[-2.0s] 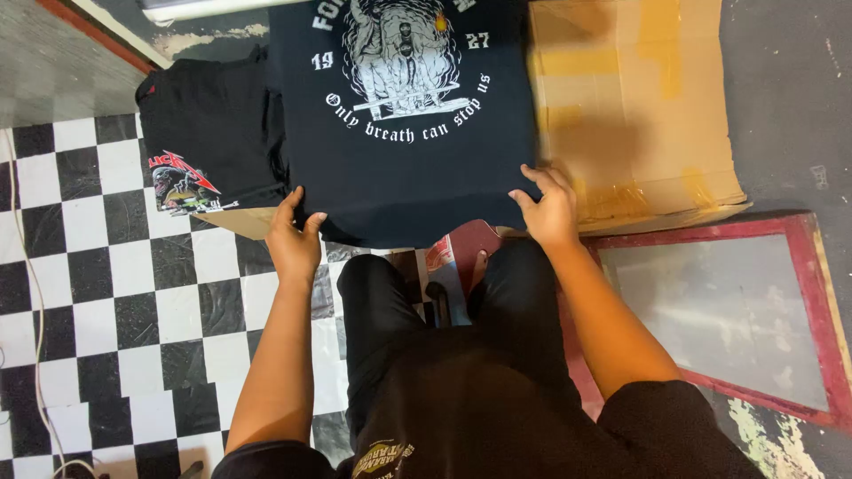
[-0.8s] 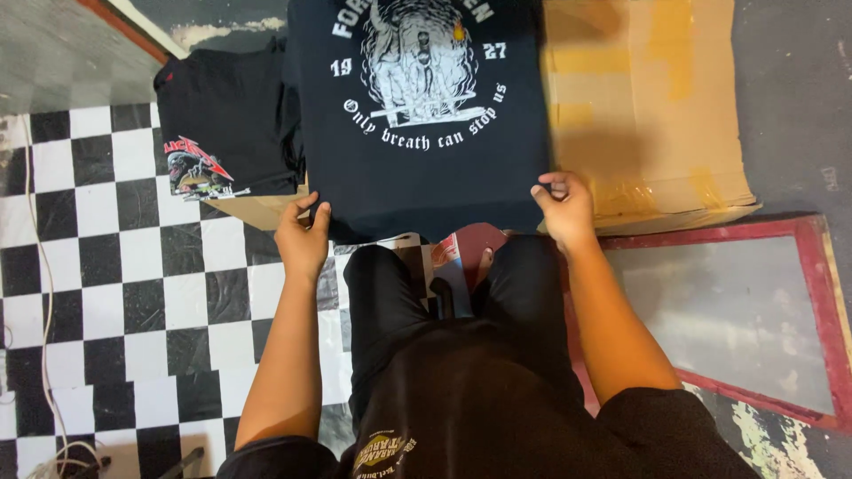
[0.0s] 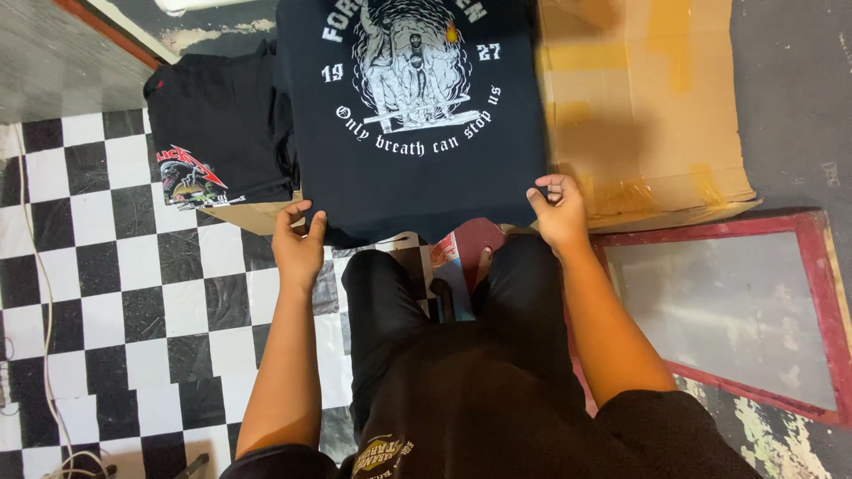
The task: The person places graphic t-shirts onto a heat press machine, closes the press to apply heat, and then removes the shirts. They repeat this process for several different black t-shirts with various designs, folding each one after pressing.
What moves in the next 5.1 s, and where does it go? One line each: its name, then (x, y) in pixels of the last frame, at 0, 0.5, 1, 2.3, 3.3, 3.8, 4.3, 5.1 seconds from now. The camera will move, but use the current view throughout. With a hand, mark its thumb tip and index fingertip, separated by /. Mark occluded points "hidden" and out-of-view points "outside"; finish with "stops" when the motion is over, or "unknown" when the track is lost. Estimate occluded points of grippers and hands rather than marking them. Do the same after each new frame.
black Forever Green t-shirt: (415, 113) (412, 105) (427, 63) hidden hidden hidden hidden hidden
heat press lid with handle: (206, 5) (206, 5) (206, 5) outside outside outside (416, 7) (419, 23)
left hand: (324, 214)/(309, 204) (317, 200)/(297, 190) (406, 147)/(393, 115) unknown
right hand: (529, 191)/(538, 181) (529, 185)/(541, 176) (464, 147)/(472, 114) outside outside outside (452, 115)/(448, 114) (455, 130)/(450, 128)

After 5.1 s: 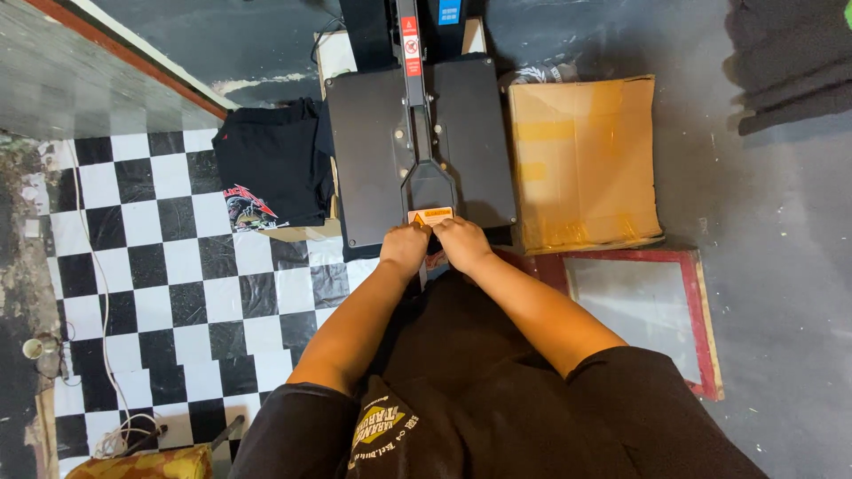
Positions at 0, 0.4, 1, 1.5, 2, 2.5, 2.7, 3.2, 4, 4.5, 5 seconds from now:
heat press lid with handle: (421, 153) (423, 155) (423, 158) (422, 158) (423, 163) (424, 167) (425, 164) (403, 159) (398, 111) (343, 265) (343, 265)
left hand: (419, 239)/(421, 237) (418, 241)/(423, 234) (424, 246)/(423, 238) (423, 248)/(422, 240) (422, 251)/(423, 240) (431, 265)/(425, 249) (430, 264)/(425, 245) (421, 166)/(396, 134) (391, 36)/outside (414, 254)/(410, 250) (374, 253)/(362, 233)
right hand: (444, 236)/(441, 232) (444, 237)/(439, 235) (442, 250)/(439, 236) (448, 246)/(439, 237) (443, 248)/(436, 236) (447, 260)/(448, 251) (448, 261)/(445, 243) (434, 164)/(450, 131) (419, 40)/outside (442, 230)/(438, 222) (468, 242)/(473, 220)

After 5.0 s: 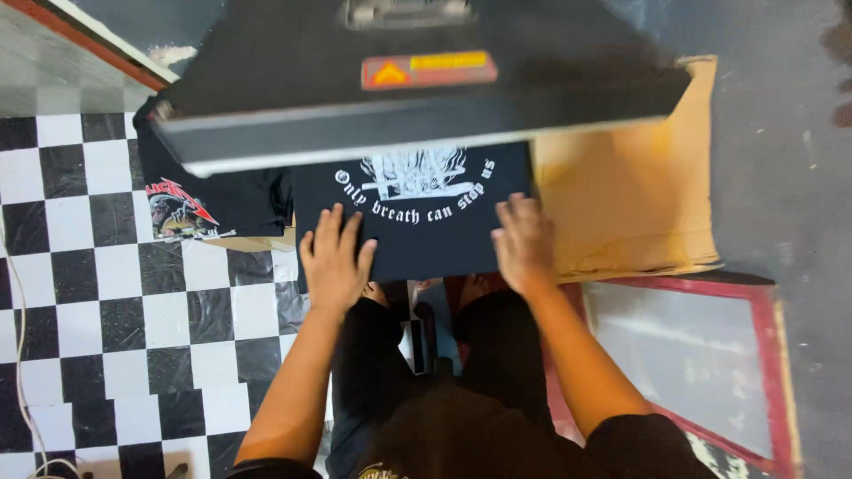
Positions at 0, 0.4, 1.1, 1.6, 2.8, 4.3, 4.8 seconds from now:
black Forever Green t-shirt: (415, 206) (417, 284) (431, 380) (424, 373) (439, 467) outside outside
left hand: (370, 242)/(356, 215) (312, 252)/(292, 247) (313, 295)/(307, 290) (300, 285)/(305, 278) (278, 287)/(278, 287) (229, 298)/(208, 293) (223, 282)/(208, 285)
right hand: (496, 233)/(502, 204) (520, 237)/(536, 231) (539, 257)/(537, 252) (535, 268)/(530, 252) (556, 255)/(557, 248) (614, 244)/(617, 231) (607, 233)/(611, 226)

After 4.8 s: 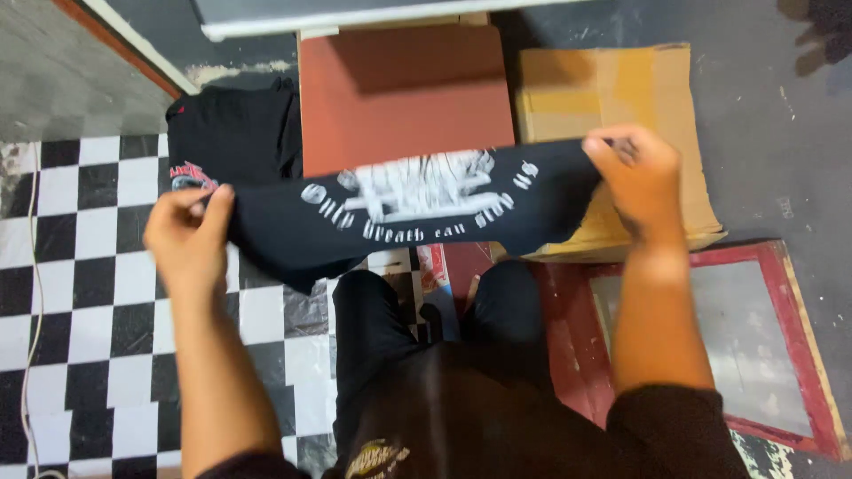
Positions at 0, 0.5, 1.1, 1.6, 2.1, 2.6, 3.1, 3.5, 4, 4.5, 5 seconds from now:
black Forever Green t-shirt: (413, 210) (437, 217) (431, 222) (507, 241) (560, 268) (550, 247) (574, 250) (670, 100) (604, 145) stops
left hand: (226, 195)/(211, 197) (421, 205)/(422, 193) (433, 211)/(440, 191) (462, 201)/(471, 169) (521, 243)/(538, 210) (523, 218)/(526, 201) (584, 173)/(585, 149) (625, 103)/(636, 82) (468, 213)/(473, 188) (358, 248)/(357, 241) (344, 237)/(316, 205)
right hand: (593, 146)/(596, 140) (439, 203)/(445, 184) (446, 208)/(452, 181) (591, 209)/(591, 191) (684, 238)/(682, 224) (693, 237)/(699, 222) (724, 209)/(726, 198) (774, 184)/(786, 166) (541, 275)/(541, 266) (464, 244)/(461, 236) (503, 221)/(522, 185)

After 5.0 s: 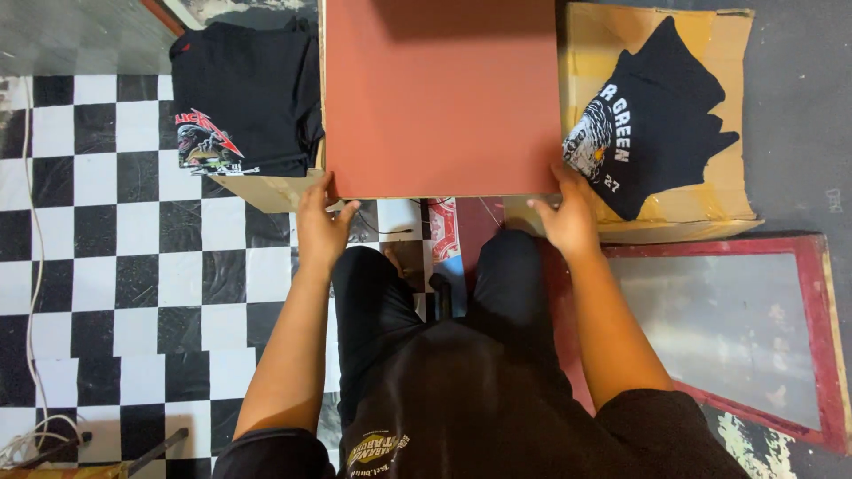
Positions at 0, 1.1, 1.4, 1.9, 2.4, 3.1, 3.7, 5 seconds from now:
black Metallica t-shirt: (246, 101) (246, 101) (246, 101) (246, 101) (246, 101) (246, 101) (217, 69) (281, 228)
red-brown heat press pad: (442, 93) (435, 110) (434, 112) (431, 113) (433, 114) (408, 66) stops
left hand: (361, 207)/(332, 172) (335, 177)/(315, 166) (332, 178)/(322, 170) (325, 171)/(317, 173) (333, 180)/(323, 177) (253, 202)/(244, 192) (217, 182)/(211, 179) (161, 133)/(175, 130)
right hand: (531, 201)/(557, 163) (538, 172)/(550, 153) (536, 170)/(554, 149) (537, 170)/(551, 157) (538, 166)/(551, 158) (348, 168)/(343, 160) (254, 140)/(249, 124) (328, 162)/(311, 177)

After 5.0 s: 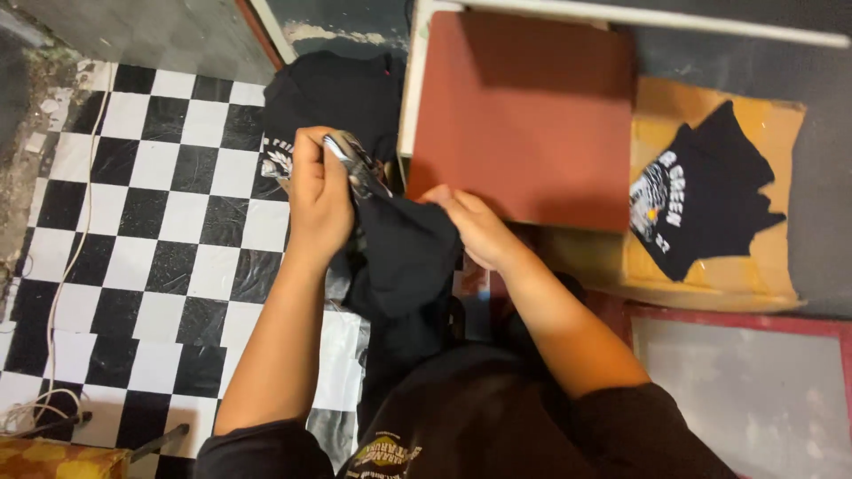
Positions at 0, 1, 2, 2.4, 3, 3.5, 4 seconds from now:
black Metallica t-shirt: (397, 246) (515, 311) (476, 298) (486, 297) (523, 291) (518, 219) (508, 180)
left hand: (331, 146)/(342, 146) (476, 257)/(473, 234) (466, 242)/(466, 241) (456, 227)/(451, 225) (430, 234)/(406, 223) (421, 121)/(410, 111) (398, 223)/(373, 214)
right hand: (443, 193)/(421, 203) (577, 307)/(554, 297) (528, 326)/(517, 270) (565, 280)/(570, 267) (655, 294)/(658, 277) (688, 168)/(702, 152) (592, 242)/(603, 247)

